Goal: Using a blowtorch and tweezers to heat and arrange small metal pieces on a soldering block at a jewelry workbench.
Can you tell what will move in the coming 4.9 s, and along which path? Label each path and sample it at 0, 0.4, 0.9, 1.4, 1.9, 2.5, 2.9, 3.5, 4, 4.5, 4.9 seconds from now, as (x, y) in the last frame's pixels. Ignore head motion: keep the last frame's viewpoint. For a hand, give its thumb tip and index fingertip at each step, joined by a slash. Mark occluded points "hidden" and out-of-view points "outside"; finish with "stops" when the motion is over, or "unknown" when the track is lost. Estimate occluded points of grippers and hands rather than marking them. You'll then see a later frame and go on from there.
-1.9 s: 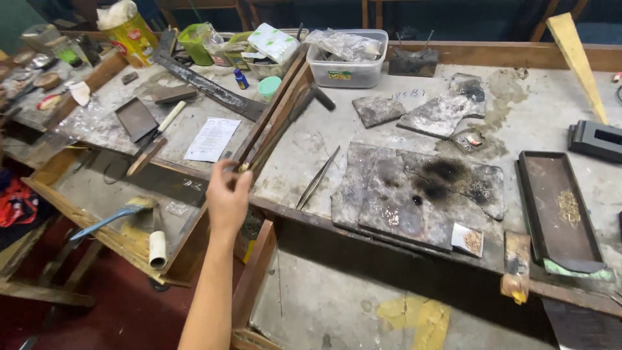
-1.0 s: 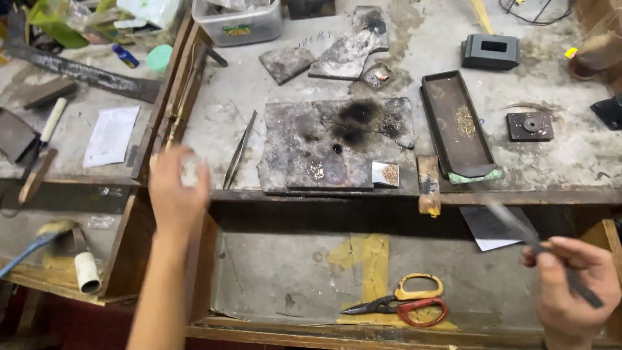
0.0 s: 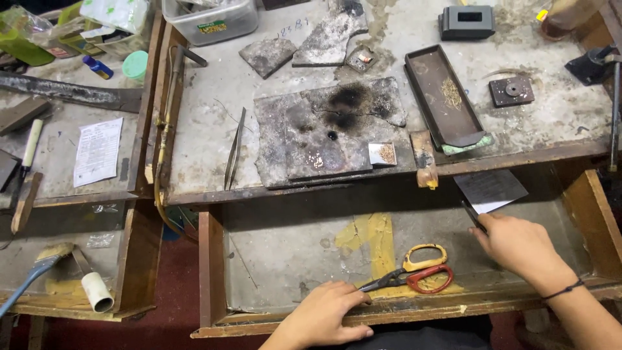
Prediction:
long dark tweezers: (478, 222) (474, 236) stops
long dark metal tray with green end: (444, 99) (444, 99) (442, 100) (441, 99) (438, 97) (452, 93) (463, 134) (410, 242) (344, 241) (330, 228) (331, 229)
left hand: (371, 332)/(367, 303) (371, 329)/(368, 305) (373, 328)/(371, 302) (371, 329)/(369, 301) (368, 328)/(367, 300) (365, 330)/(365, 302) (365, 332)/(365, 304) (364, 332)/(361, 297) (335, 325)/(332, 299) (325, 312)/(324, 289) (326, 306)/(326, 286)
right hand: (474, 232)/(485, 228) (479, 212)/(489, 211) (411, 102)/(449, 58) (411, 107)/(445, 54) (412, 109)/(449, 61) (425, 105)/(458, 52) (433, 153)/(453, 85) (402, 278)/(386, 190) (350, 267)/(319, 216) (334, 250)/(304, 211) (334, 253)/(309, 211)

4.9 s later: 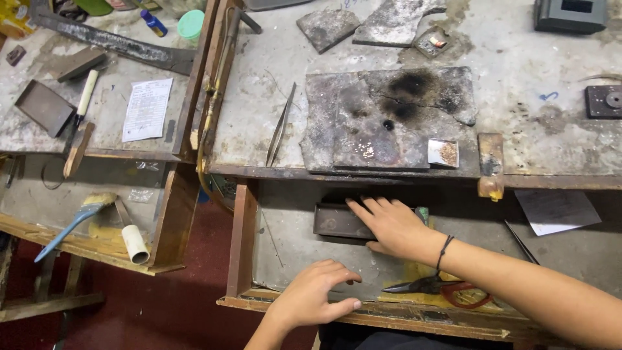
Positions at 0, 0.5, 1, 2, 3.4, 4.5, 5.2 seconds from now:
small square metal scoop of solder bits: (443, 153) (443, 153) (443, 153) (448, 156) (390, 224) stops
left hand: (360, 304)/(360, 283) (348, 268)/(347, 269) (390, 303)/(386, 297) (392, 305)/(386, 296) (391, 301)/(385, 294) (396, 303)/(390, 295) (385, 296)/(383, 288)
right hand: (368, 247)/(349, 201) (446, 249)/(441, 236) (466, 173)/(468, 139) (464, 176)/(463, 145) (402, 240)/(402, 214) (403, 242)/(403, 214) (456, 296)/(450, 271)

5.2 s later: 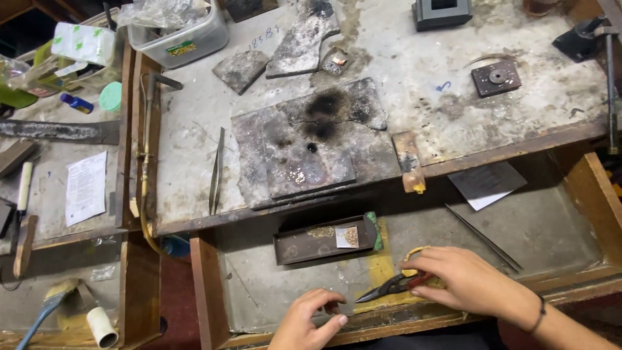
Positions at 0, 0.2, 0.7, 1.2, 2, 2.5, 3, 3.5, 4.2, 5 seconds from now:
long dark tweezers: (484, 238) (484, 238) (484, 238) (484, 238) (474, 230) (484, 227) (466, 227) (458, 216) (459, 208) (408, 172)
left hand: (346, 313)/(346, 303) (340, 313)/(337, 300) (307, 313)/(304, 298) (259, 249)/(253, 234) (260, 254)/(264, 251) (279, 269)/(277, 266) (284, 272)/(279, 263) (286, 274)/(282, 264) (287, 277)/(281, 264) (294, 268)/(288, 260)
right hand: (413, 293)/(403, 269) (441, 288)/(427, 260) (460, 277)/(452, 259) (493, 252)/(490, 235) (479, 246)/(493, 241) (488, 238)/(490, 226) (482, 228)/(473, 217) (446, 241)/(472, 235) (477, 234)/(490, 240) (436, 190)/(431, 173)

